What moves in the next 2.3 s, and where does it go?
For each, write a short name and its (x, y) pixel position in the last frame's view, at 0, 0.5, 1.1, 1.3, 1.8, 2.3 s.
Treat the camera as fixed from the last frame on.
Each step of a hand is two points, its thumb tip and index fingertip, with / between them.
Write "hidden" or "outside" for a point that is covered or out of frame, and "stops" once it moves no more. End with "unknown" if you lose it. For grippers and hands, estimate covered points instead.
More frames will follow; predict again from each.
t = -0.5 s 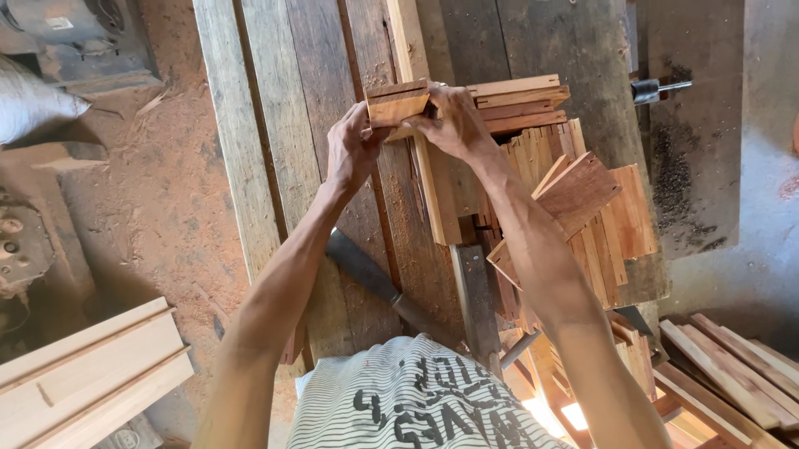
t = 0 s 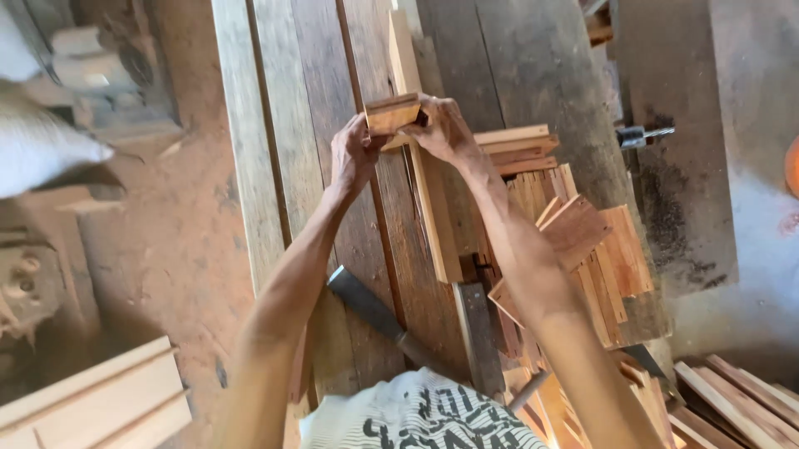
small wooden box: (393, 116) (391, 162) (410, 163) (406, 157) (404, 145) (397, 109)
left hand: (390, 132)/(381, 114) (366, 147)/(371, 161) (407, 178)/(400, 161) (404, 172)/(396, 159) (400, 158)/(389, 151) (395, 126)/(385, 112)
right hand: (396, 127)/(402, 102) (426, 170)/(396, 164) (416, 172)/(423, 157) (416, 168)/(423, 138) (413, 158)/(424, 124) (404, 115)/(415, 88)

